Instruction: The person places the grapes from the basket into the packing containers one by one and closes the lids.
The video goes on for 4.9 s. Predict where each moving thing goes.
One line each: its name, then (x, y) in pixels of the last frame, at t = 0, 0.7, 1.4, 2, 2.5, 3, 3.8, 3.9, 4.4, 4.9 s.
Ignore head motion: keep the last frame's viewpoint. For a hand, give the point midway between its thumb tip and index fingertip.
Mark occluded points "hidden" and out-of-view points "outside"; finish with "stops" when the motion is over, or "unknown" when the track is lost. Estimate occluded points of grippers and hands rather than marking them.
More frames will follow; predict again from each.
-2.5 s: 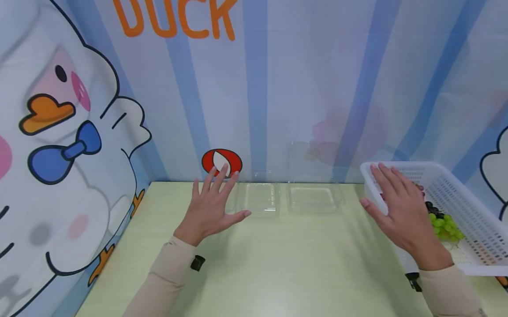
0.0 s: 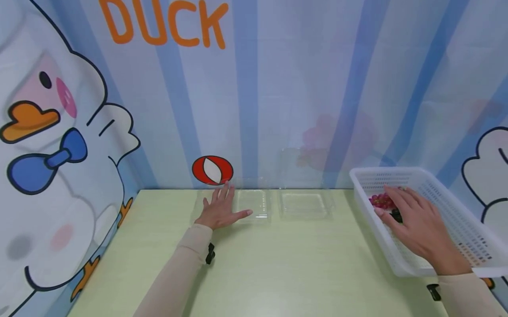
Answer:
right hand: (371, 196) (375, 196) (380, 193) (388, 191) (388, 193) (392, 196) (394, 205) stops

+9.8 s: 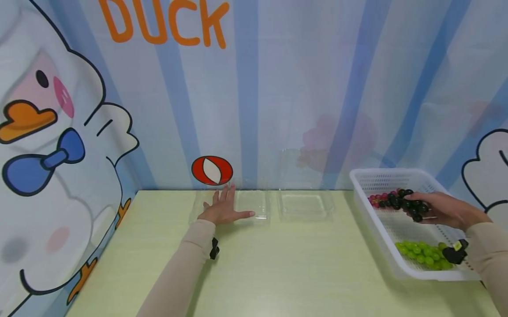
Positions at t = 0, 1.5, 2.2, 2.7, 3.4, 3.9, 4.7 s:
bunch of black grapes: (407, 203) (403, 180) (389, 176) (375, 173) (347, 172) (339, 171) (322, 169)
right hand: (393, 193) (396, 173) (384, 167) (372, 165) (344, 165) (337, 164) (321, 163)

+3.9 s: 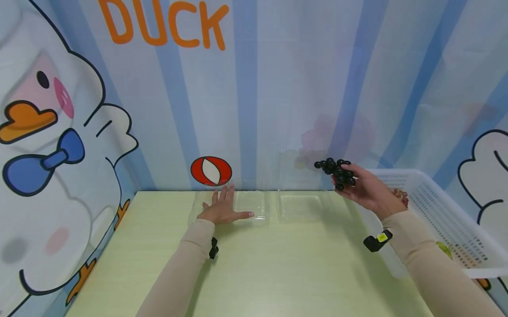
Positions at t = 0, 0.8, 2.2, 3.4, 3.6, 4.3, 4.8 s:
bunch of black grapes: (337, 172) (320, 170) (295, 182) (275, 187) (272, 188) (269, 190) (266, 192)
right hand: (336, 165) (320, 164) (296, 174) (275, 178) (273, 179) (269, 181) (267, 183)

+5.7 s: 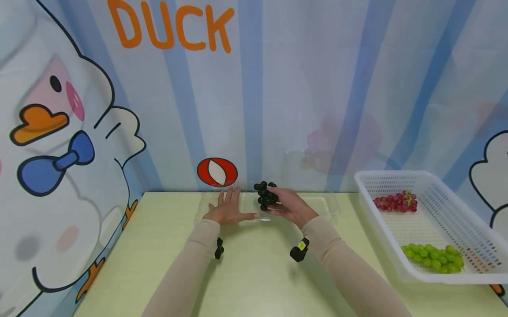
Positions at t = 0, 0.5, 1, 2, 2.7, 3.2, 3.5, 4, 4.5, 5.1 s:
bunch of black grapes: (266, 195) (263, 196) (260, 195) (256, 197) (253, 200) (251, 200) (250, 201) (249, 201) (246, 202) (246, 203)
right hand: (266, 187) (264, 188) (262, 188) (258, 189) (254, 191) (252, 193) (252, 193) (250, 194) (249, 192) (245, 197)

